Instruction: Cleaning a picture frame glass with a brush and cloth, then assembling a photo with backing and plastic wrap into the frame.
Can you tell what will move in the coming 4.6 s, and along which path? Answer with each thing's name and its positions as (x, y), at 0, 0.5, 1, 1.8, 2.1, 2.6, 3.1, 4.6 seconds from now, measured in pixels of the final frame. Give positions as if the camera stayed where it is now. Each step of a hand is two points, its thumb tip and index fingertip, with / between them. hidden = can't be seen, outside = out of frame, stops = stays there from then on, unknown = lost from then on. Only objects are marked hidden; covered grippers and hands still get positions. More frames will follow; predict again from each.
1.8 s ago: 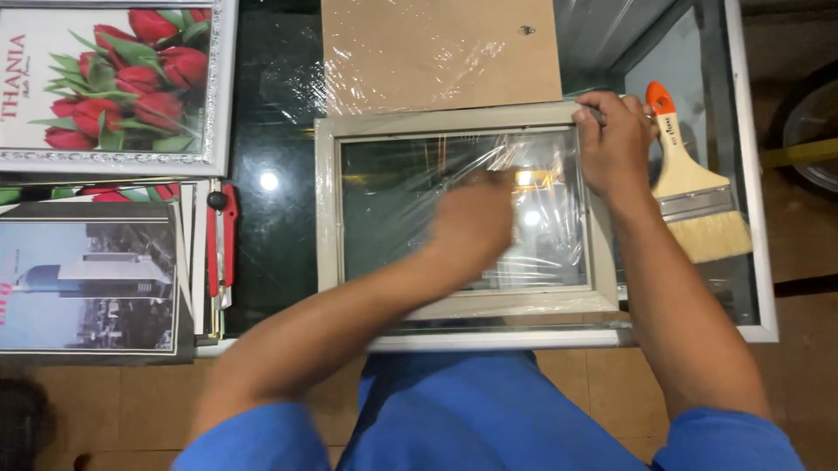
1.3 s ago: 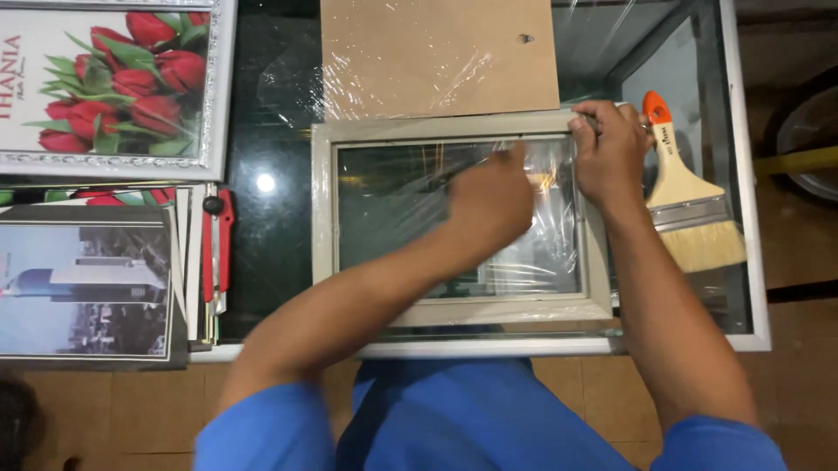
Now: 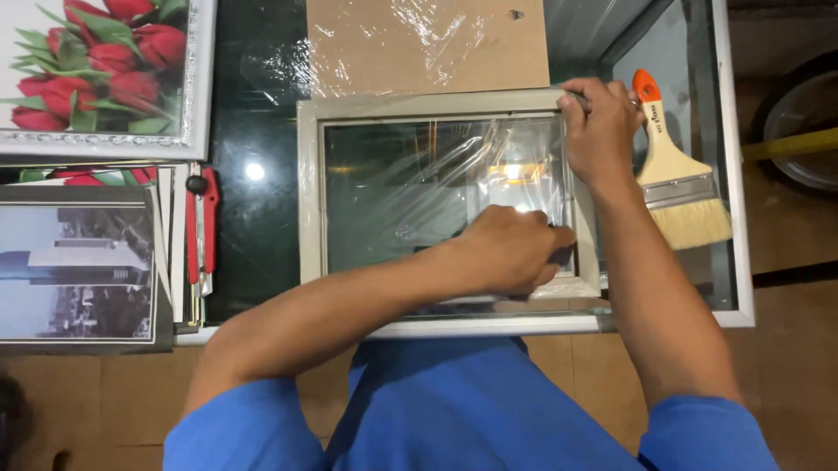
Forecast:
dark navy cloth: (559, 256) (502, 163) (440, 157) (365, 168) (349, 210) (554, 255) (391, 235) (347, 247)
left hand: (549, 268)/(554, 245) (486, 140)/(483, 102) (321, 107)/(321, 107) (321, 106)/(319, 109) (321, 105)/(320, 108) (323, 105)/(320, 106) (335, 106)/(319, 102) (325, 105)/(321, 104)
right hand: (565, 102)/(565, 93) (507, 168)/(507, 108) (438, 180)/(446, 143) (366, 182)/(357, 161) (366, 227)/(358, 214) (576, 268)/(557, 247) (410, 248)/(391, 225) (367, 263)/(353, 246)

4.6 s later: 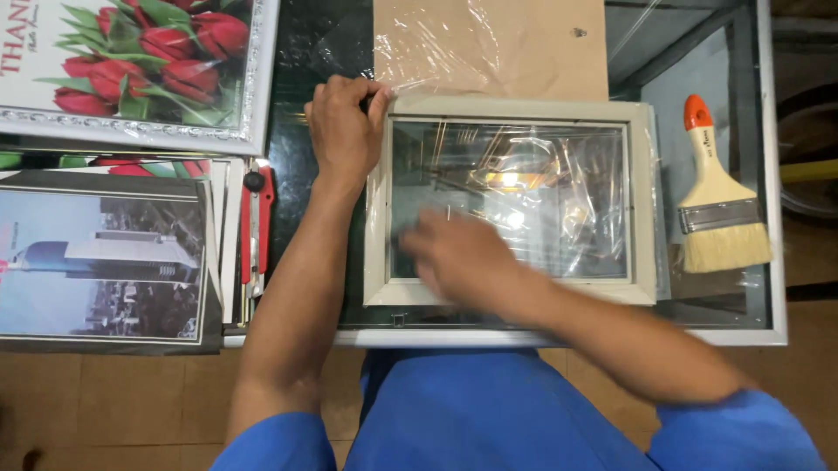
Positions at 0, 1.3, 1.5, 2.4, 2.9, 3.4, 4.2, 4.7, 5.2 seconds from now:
dark navy cloth: (406, 243) (435, 140) (614, 174) (525, 157) (605, 190) (455, 182) (567, 216) (417, 211) (511, 159)
left hand: (386, 93)/(380, 92) (396, 97)/(379, 95) (396, 100)/(380, 97) (400, 100)/(382, 98) (398, 102)/(382, 100) (401, 101)/(384, 99) (399, 97)/(380, 95) (407, 99)/(389, 94) (409, 96)/(392, 96)
right hand: (427, 261)/(411, 243) (448, 150)/(444, 133) (611, 163)/(620, 147) (523, 168)/(533, 162) (603, 197)/(621, 176) (461, 206)/(459, 174) (575, 234)/(557, 203) (429, 232)/(410, 204) (507, 178)/(515, 151)

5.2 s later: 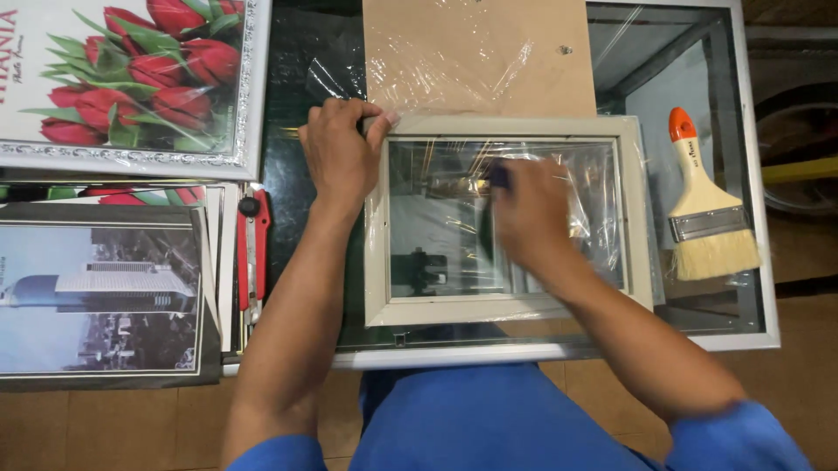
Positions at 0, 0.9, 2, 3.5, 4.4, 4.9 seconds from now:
dark navy cloth: (499, 175) (464, 186) (411, 149) (574, 230) (658, 90) (658, 90)
beige picture frame with glass: (505, 218) (497, 213) (499, 217) (488, 231) (491, 224) (487, 222)
left hand: (396, 119)/(378, 118) (372, 112)/(367, 114) (386, 118)/(370, 116) (387, 121)/(371, 117) (364, 119)/(355, 119) (365, 219)/(336, 170)
right hand: (495, 194)/(502, 168) (470, 198)/(465, 173) (421, 148)/(413, 131) (574, 246)/(573, 224) (567, 183)/(585, 144) (660, 193)/(710, 163)

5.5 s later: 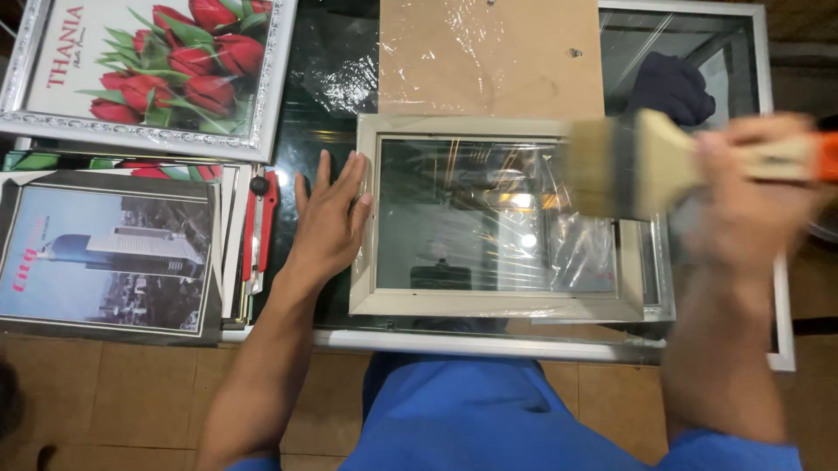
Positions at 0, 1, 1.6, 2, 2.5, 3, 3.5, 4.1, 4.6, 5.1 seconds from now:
wide paintbrush with orange-tipped handle: (681, 162) (465, 219) (735, 228) (520, 252) (596, 151) (537, 140) (476, 174) (419, 173) (442, 218) (586, 142)
left hand: (368, 199)/(364, 159) (370, 199)/(367, 155) (365, 198)/(368, 157) (369, 194)/(369, 155) (372, 196)/(369, 157) (372, 196)/(363, 155) (377, 194)/(365, 152) (342, 173)/(333, 130) (453, 286)/(445, 239) (605, 139)/(606, 118)
right hand: (712, 137)/(734, 145) (442, 211)/(437, 190) (722, 208)/(722, 189) (509, 245)/(500, 221) (595, 143)/(583, 128) (522, 157)/(517, 119) (472, 198)/(460, 160) (414, 173)/(386, 155) (473, 286)/(487, 233) (696, 142)/(663, 99)

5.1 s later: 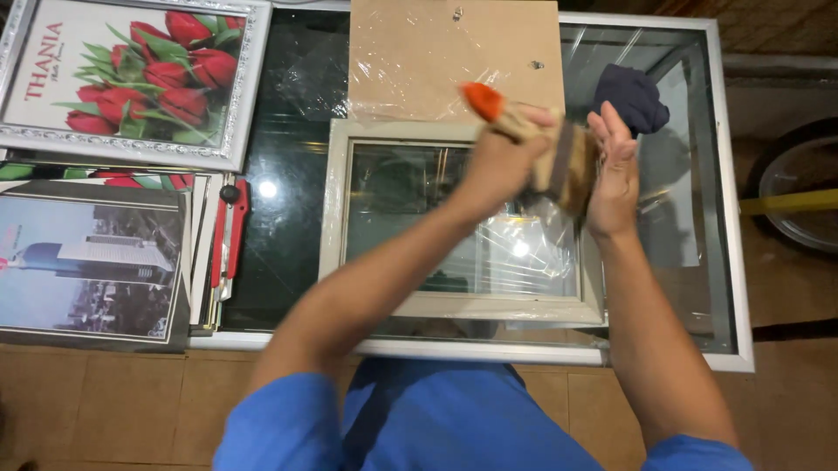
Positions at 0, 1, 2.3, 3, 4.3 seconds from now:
wide paintbrush with orange-tipped handle: (540, 147) (559, 162) (336, 223) (428, 75) (547, 214)
left hand: (555, 143)/(556, 123) (579, 170)/(578, 149) (337, 246)/(351, 211) (434, 81)/(443, 55) (542, 238)/(523, 229)
right hand: (637, 143)/(609, 104) (645, 138)/(614, 109) (599, 138)/(593, 112) (588, 142)/(592, 118) (593, 138)/(587, 110)

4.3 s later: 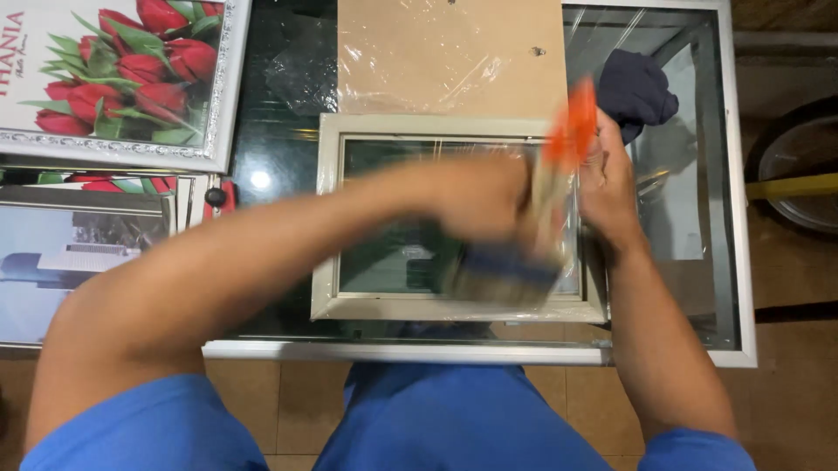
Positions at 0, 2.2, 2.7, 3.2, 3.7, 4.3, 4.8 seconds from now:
wide paintbrush with orange-tipped handle: (534, 222) (659, 219) stops
beige picture frame with glass: (460, 217) (418, 291) stops
city skyscraper photo sheet: (65, 249) hidden hidden (286, 250) (440, 180) (414, 164) (425, 207)
right hand: (586, 132)/(580, 101) (541, 246)/(565, 197) (536, 239)/(561, 190) (583, 153)/(513, 105) (598, 151)/(597, 136) (612, 147)/(618, 125) (611, 238)/(591, 228)

